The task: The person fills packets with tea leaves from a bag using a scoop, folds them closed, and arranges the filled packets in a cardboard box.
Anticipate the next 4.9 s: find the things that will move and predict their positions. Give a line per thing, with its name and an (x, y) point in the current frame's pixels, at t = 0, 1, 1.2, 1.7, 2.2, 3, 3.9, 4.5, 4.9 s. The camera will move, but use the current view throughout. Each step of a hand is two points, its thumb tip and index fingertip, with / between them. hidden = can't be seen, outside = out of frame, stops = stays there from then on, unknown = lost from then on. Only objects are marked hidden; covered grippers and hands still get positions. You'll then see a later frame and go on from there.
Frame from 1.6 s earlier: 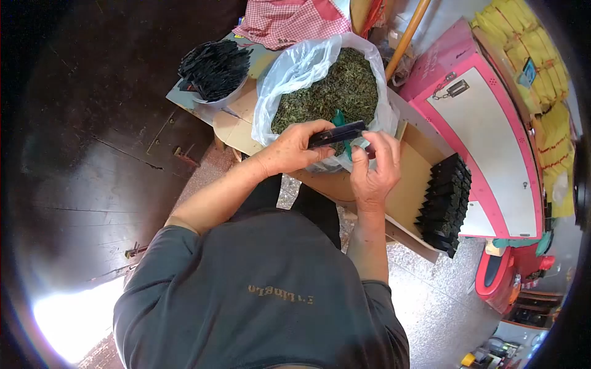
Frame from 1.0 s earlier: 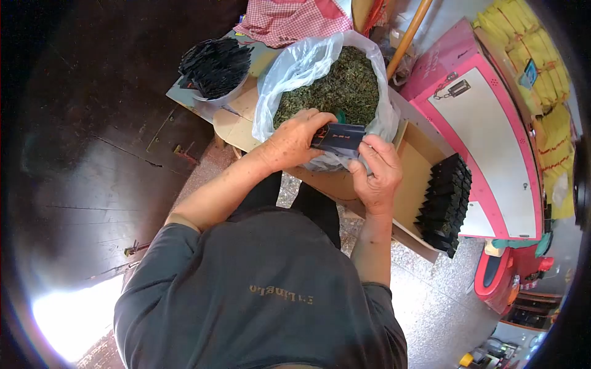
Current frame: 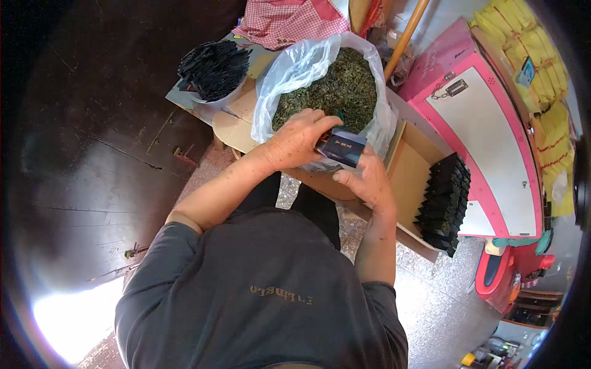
black tea packet with orange lettering: (341, 147) (332, 144) (334, 144) (328, 134) (306, 115) (295, 109) (312, 113) stops
green plastic scoop: (340, 128) (340, 128) (340, 128) (340, 128) (340, 128) (336, 119) (359, 121) (356, 123) (349, 124)
left hand: (321, 151)/(339, 122) (324, 160)/(339, 130) (326, 157)/(339, 126) (320, 153)/(330, 120) (304, 139)/(305, 104) (297, 132)/(291, 97) (303, 129)/(295, 109) (299, 125)/(295, 102) (298, 127)/(296, 104)
right hand: (333, 178)/(334, 150) (327, 189)/(324, 156) (331, 186)/(330, 153) (343, 157)/(347, 137) (354, 147)/(358, 133) (350, 126)/(348, 121) (385, 130)/(379, 126) (381, 130)/(374, 128) (376, 133)/(369, 131)

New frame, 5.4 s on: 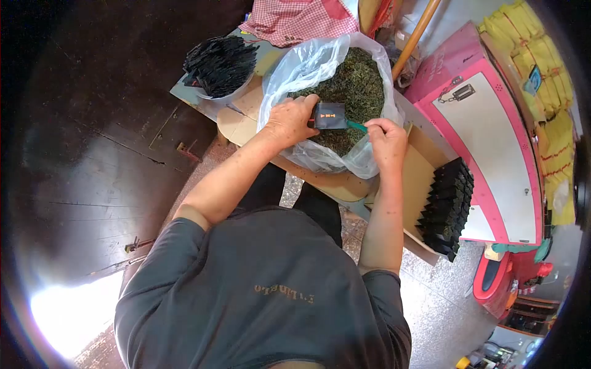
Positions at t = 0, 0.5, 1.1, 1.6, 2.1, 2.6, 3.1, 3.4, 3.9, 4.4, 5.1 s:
black tea packet with orange lettering: (328, 116) (334, 116) (328, 116) (323, 110) (312, 101) (318, 108) (324, 112) (325, 114) (323, 114) stops
green plastic scoop: (356, 125) (362, 118) (350, 122) (382, 111) (348, 130) (371, 124) (376, 121) (362, 119) (339, 128) (376, 114) (357, 122)
left hand: (312, 132)/(315, 100) (329, 135)/(326, 103) (327, 133)/(322, 102) (324, 129)/(315, 100) (317, 121)/(304, 94) (317, 125)/(308, 97) (317, 128)/(313, 102) (318, 131)/(313, 105) (322, 133)/(318, 102) (321, 128)/(313, 98) (321, 130)/(313, 99)
right hand: (373, 125)/(368, 122) (362, 112)/(358, 111) (356, 121)/(355, 117) (405, 122)/(401, 117) (362, 123)/(358, 125) (395, 124)/(389, 123) (405, 122)/(400, 122) (386, 117)/(381, 117) (336, 127)/(337, 123) (391, 122)/(389, 118) (377, 122)/(373, 122)

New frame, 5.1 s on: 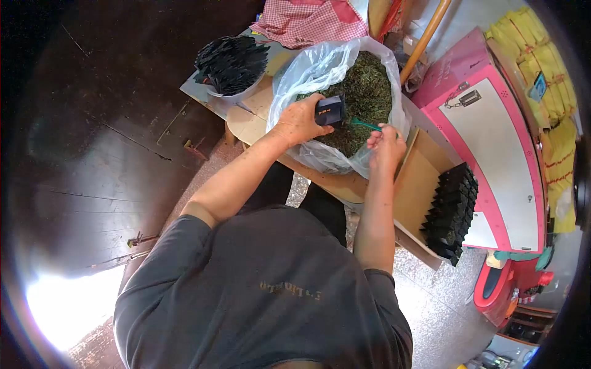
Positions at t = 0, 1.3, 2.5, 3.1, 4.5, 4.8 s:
green plastic scoop: (365, 125) (370, 121) (356, 133) (382, 124) (381, 115) (353, 126)
right hand: (385, 125)/(381, 124) (393, 121)/(388, 120) (371, 126)/(368, 128) (405, 126)/(401, 125) (395, 123)/(394, 119) (365, 123)/(362, 122)

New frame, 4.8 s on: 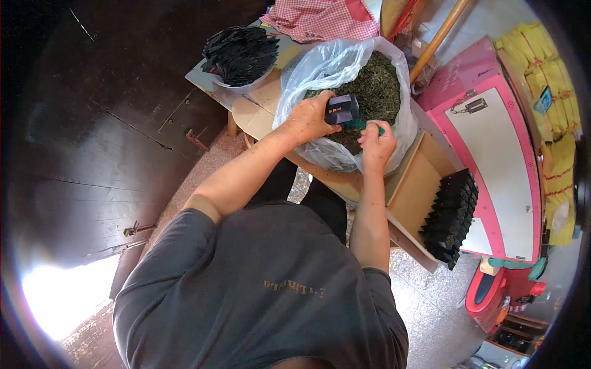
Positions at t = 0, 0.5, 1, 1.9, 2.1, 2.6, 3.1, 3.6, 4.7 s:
black tea packet with orange lettering: (341, 110) (341, 110) (342, 110) (341, 109) (353, 107) (361, 115) (375, 130) (419, 185) hidden
green plastic scoop: (361, 125) (379, 123) (389, 121) (386, 122) (372, 133) (364, 134) stops
left hand: (338, 128)/(333, 98) (337, 129)/(332, 96) (338, 129)/(333, 98) (338, 129)/(332, 96) (356, 128)/(348, 89) (360, 132)/(354, 94) (367, 141)/(374, 101) (399, 190)/(406, 174) (413, 250)/(427, 245)
right hand: (373, 123)/(370, 122) (398, 128)/(394, 126) (418, 129)/(413, 126) (398, 132)/(396, 126) (378, 138)/(381, 132) (378, 129)/(385, 116) (381, 138)/(388, 131) (430, 206)/(435, 199) (443, 253)/(443, 252)

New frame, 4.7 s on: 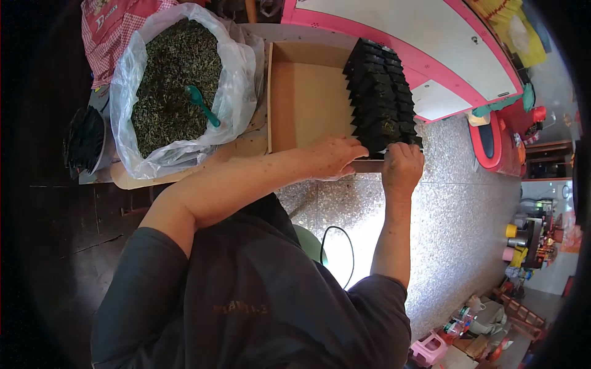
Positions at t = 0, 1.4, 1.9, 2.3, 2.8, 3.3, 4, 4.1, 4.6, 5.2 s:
black tea packet with orange lettering: hidden hidden hidden hidden (67, 177) (78, 163) (158, 143) (163, 141) (174, 151) (170, 148)
left hand: (350, 171)/(365, 155) (219, 186)/(217, 172) (79, 190)/(69, 183) (78, 179)/(70, 173) (74, 181)/(70, 180) (84, 187)/(76, 183) (154, 172)/(153, 160) (157, 172)/(156, 161) (171, 172)/(153, 141) (175, 172)/(179, 143)
right hand: (392, 151)/(390, 150) (273, 146)/(261, 136) (222, 163)/(212, 156) (230, 165)/(221, 158) (234, 164)/(224, 155) (171, 166)/(156, 157) (177, 157)/(165, 147) (180, 160)/(172, 147) (176, 155)/(173, 138) (178, 166)/(164, 149)

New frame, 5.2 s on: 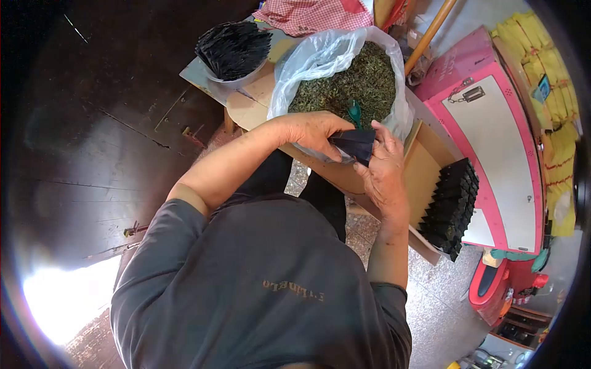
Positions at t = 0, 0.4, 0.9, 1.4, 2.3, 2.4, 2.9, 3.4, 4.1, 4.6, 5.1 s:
green plastic scoop: (356, 119) (356, 119) (356, 119) (356, 119) (356, 119) (356, 119) (359, 119) (365, 109) (370, 111) (385, 113) (363, 107)
black tea packet with orange lettering: (354, 145) (355, 146) (357, 141) (352, 135) (335, 115) (333, 113) (317, 95) (315, 97) (323, 102) (331, 103) (330, 103)
left hand: (338, 162)/(353, 145) (337, 157)/(352, 133) (339, 159)/(358, 129) (341, 162)/(357, 131) (330, 143)/(341, 107) (329, 141)/(340, 104) (317, 126)/(321, 90) (317, 128)/(319, 90) (318, 126)/(318, 93) (323, 125)/(319, 96) (322, 125)/(317, 96)
right hand: (355, 164)/(356, 144) (361, 166)/(356, 149) (368, 158)/(363, 149) (365, 155)/(362, 145) (391, 132)/(383, 113) (384, 135)/(379, 118) (361, 145)/(368, 132) (368, 114)/(369, 110) (387, 119)/(381, 116) (407, 123)/(402, 118) (380, 116)/(376, 112)

